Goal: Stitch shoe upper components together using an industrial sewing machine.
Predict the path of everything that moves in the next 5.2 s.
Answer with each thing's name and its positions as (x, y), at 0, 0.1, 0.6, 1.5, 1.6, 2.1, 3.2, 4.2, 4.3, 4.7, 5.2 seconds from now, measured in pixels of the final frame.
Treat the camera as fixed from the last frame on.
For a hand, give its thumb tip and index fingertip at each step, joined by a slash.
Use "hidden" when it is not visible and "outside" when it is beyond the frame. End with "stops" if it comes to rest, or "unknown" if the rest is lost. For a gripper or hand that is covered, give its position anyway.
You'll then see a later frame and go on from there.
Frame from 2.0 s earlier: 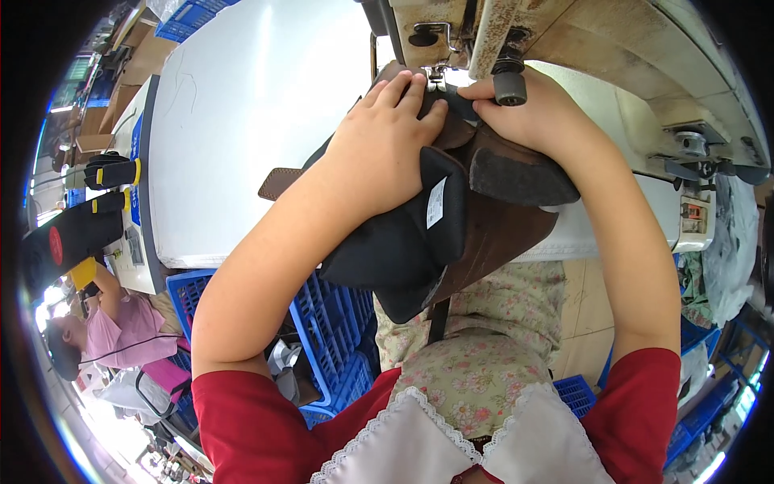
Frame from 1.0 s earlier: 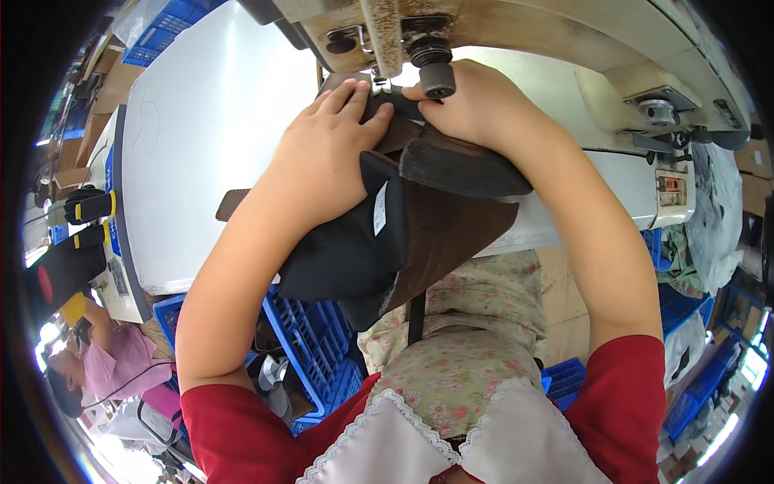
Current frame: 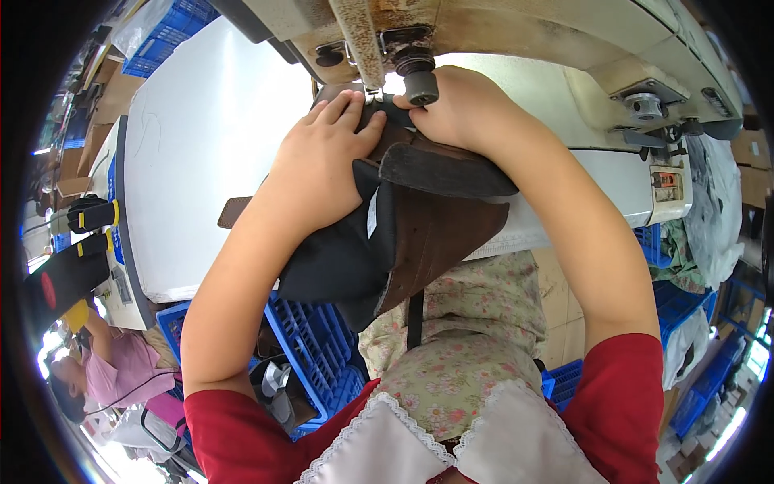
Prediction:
brown leather shoe upper with black lining: (387, 208) (388, 208) (387, 208) (401, 206) (394, 211) (386, 210) (365, 181) (331, 164) (331, 156) (326, 164) (322, 165)
left hand: (362, 161)/(376, 110) (364, 162)/(378, 109) (364, 164)/(378, 110) (359, 170)/(373, 135) (397, 164)/(361, 156) (372, 174)/(373, 144) (302, 151)/(363, 122) (425, 258)/(393, 184) (433, 239)/(398, 173) (399, 170)/(380, 129) (393, 161)/(388, 135)
right hand: (422, 116)/(410, 112) (422, 114)/(409, 112) (422, 112)/(410, 109) (414, 175)/(414, 134) (417, 177)/(412, 139) (414, 160)/(411, 141) (405, 132)/(397, 121) (430, 193)/(414, 129) (432, 205)/(413, 131) (430, 204)/(408, 149) (428, 130)/(405, 119)

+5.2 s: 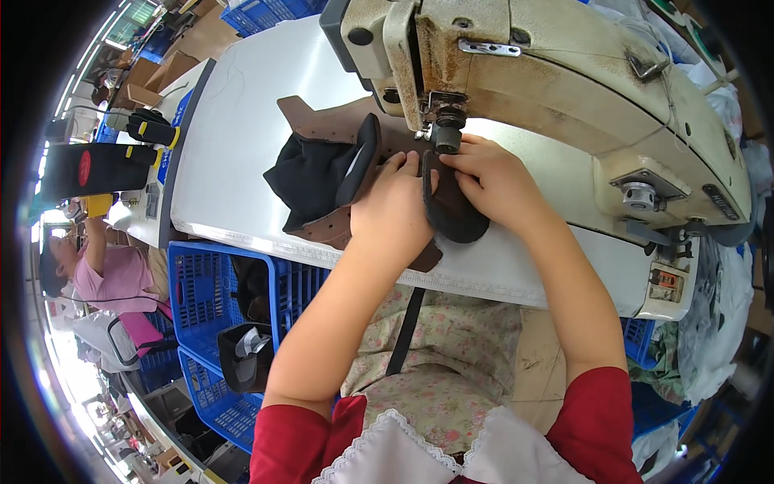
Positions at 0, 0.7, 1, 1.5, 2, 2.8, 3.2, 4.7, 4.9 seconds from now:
brown leather shoe upper with black lining: (369, 172) (369, 161) (365, 147) (363, 132) (366, 136) (362, 139) (361, 139) (360, 125) (359, 125)
left hand: (426, 190)/(430, 167) (419, 187)/(430, 164) (406, 179)/(421, 158) (395, 160)/(413, 144) (381, 229)/(394, 199) (402, 203)/(416, 173) (397, 205)/(420, 171) (385, 184)/(413, 153) unknown
right hand: (463, 174)/(448, 159) (457, 176)/(442, 157) (453, 177)/(441, 156) (443, 174)/(435, 150) (445, 194)/(443, 162) (448, 189)/(441, 159) (447, 186)/(441, 158) (438, 175)/(437, 148) unknown

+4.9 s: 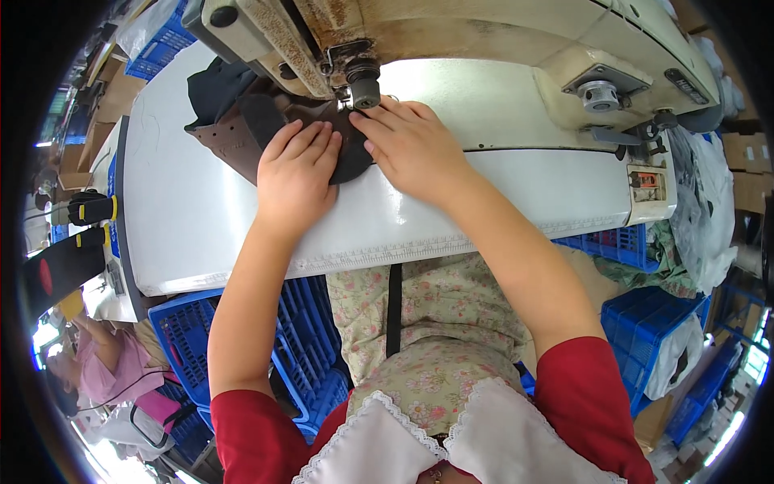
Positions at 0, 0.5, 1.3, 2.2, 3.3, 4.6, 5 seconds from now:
brown leather shoe upper with black lining: (272, 124) (270, 125) (267, 122) (270, 119) (262, 123) (264, 117) (264, 99)
orange-handled thread snips: (648, 180) (648, 180) (648, 180) (648, 180) (715, 115) (721, 152) (276, 157)
gray sewing machine handwheel: (701, 119) (701, 119) (701, 119) (710, 101) stops

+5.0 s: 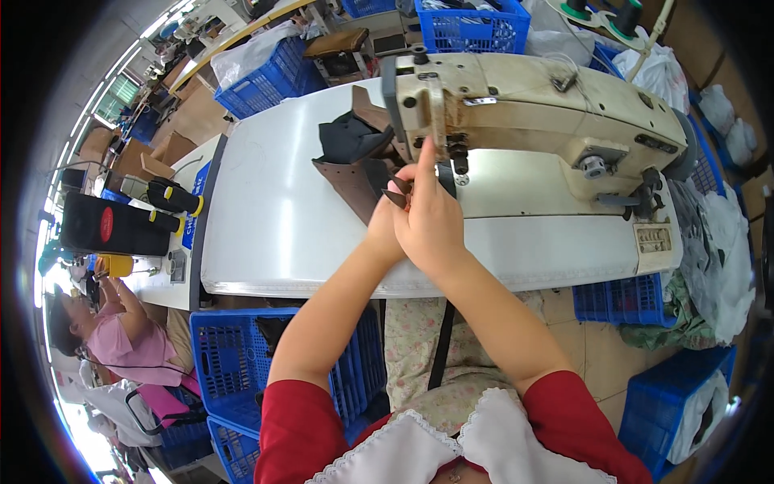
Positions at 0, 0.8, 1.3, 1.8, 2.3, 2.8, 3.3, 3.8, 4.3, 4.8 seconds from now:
brown leather shoe upper with black lining: (373, 160) (340, 162) (326, 181) (326, 181) (324, 180) (319, 160) (321, 163) stops
orange-handled thread snips: (400, 194) (455, 233) (399, 213) (391, 209) (400, 200) (394, 203) (369, 186) (373, 197) (412, 207) (396, 183)
left hand: (427, 208)/(431, 197) (366, 229)/(378, 207) (342, 251)/(357, 228) (345, 252)/(359, 228) (345, 251)/(358, 224) (325, 193)/(323, 199) (313, 184)/(315, 195) (308, 184)/(313, 194) (310, 208)/(312, 210) (311, 214)/(311, 214)
right hand: (395, 201)/(424, 141) (438, 228)/(432, 190) (390, 225)/(397, 208) (379, 214)/(386, 205) (393, 209)/(399, 199) (398, 215)/(401, 200) (375, 193)/(380, 193) (380, 206)/(382, 199) (401, 213)/(409, 199) (406, 200)/(403, 176)

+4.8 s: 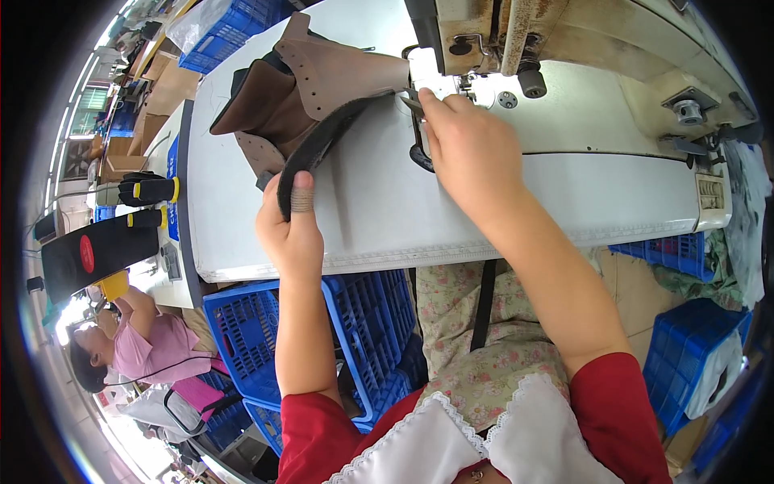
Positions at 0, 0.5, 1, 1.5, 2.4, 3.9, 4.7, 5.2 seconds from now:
brown leather shoe upper with black lining: (296, 103) (295, 104) (292, 104) (295, 104) (294, 104) (283, 198) (323, 163) (333, 199)
orange-handled thread snips: (417, 108) (407, 101) (410, 110) (412, 110) (409, 107) (706, 193) (713, 195) (713, 195)
left hand: (301, 172)/(302, 169) (307, 177)/(305, 172) (310, 176)/(307, 172) (312, 176)/(309, 169) (313, 177)/(309, 164) (375, 252)/(364, 197) (428, 274)/(441, 236) (313, 236)/(247, 152)
right hand: (436, 130)/(427, 98) (433, 115)/(415, 94) (431, 121)/(423, 105) (421, 120)/(432, 119) (414, 122)/(423, 112) (707, 196)/(704, 182) (452, 181)/(441, 173) (446, 147)/(432, 137)

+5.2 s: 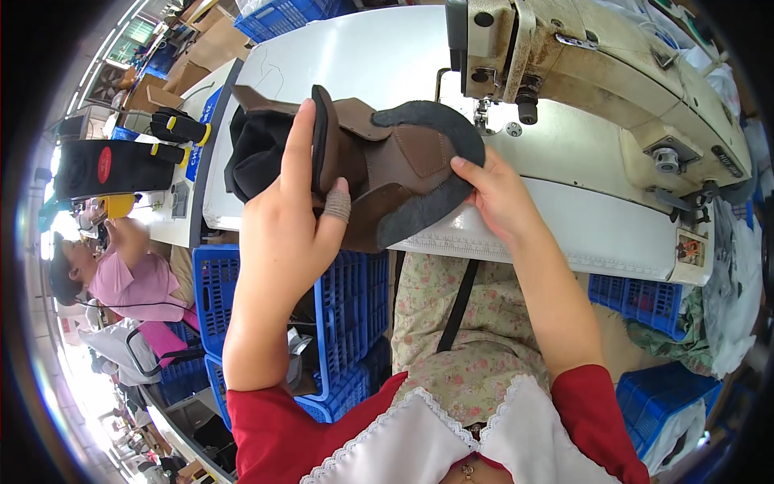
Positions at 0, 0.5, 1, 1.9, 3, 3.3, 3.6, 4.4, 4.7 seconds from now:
brown leather shoe upper with black lining: (357, 167) (360, 164) (358, 161) (368, 154) (354, 124) (374, 119) (369, 127) (371, 125) (381, 126)
left hand: (337, 185)/(311, 105) (342, 180)/(316, 113) (347, 176)/(328, 108) (371, 65)/(375, 44) (383, 212)/(397, 159) (417, 199)/(419, 168) (430, 192)/(429, 169) (403, 187)/(430, 163) (415, 185)/(431, 161)
right hand: (455, 154)/(446, 145) (423, 207)/(417, 176) (429, 188)/(420, 173) (414, 158)/(405, 150) (426, 151)/(419, 146) (465, 151)/(463, 143) (476, 158)/(473, 147) (460, 158)/(454, 144) (465, 158)/(460, 144)

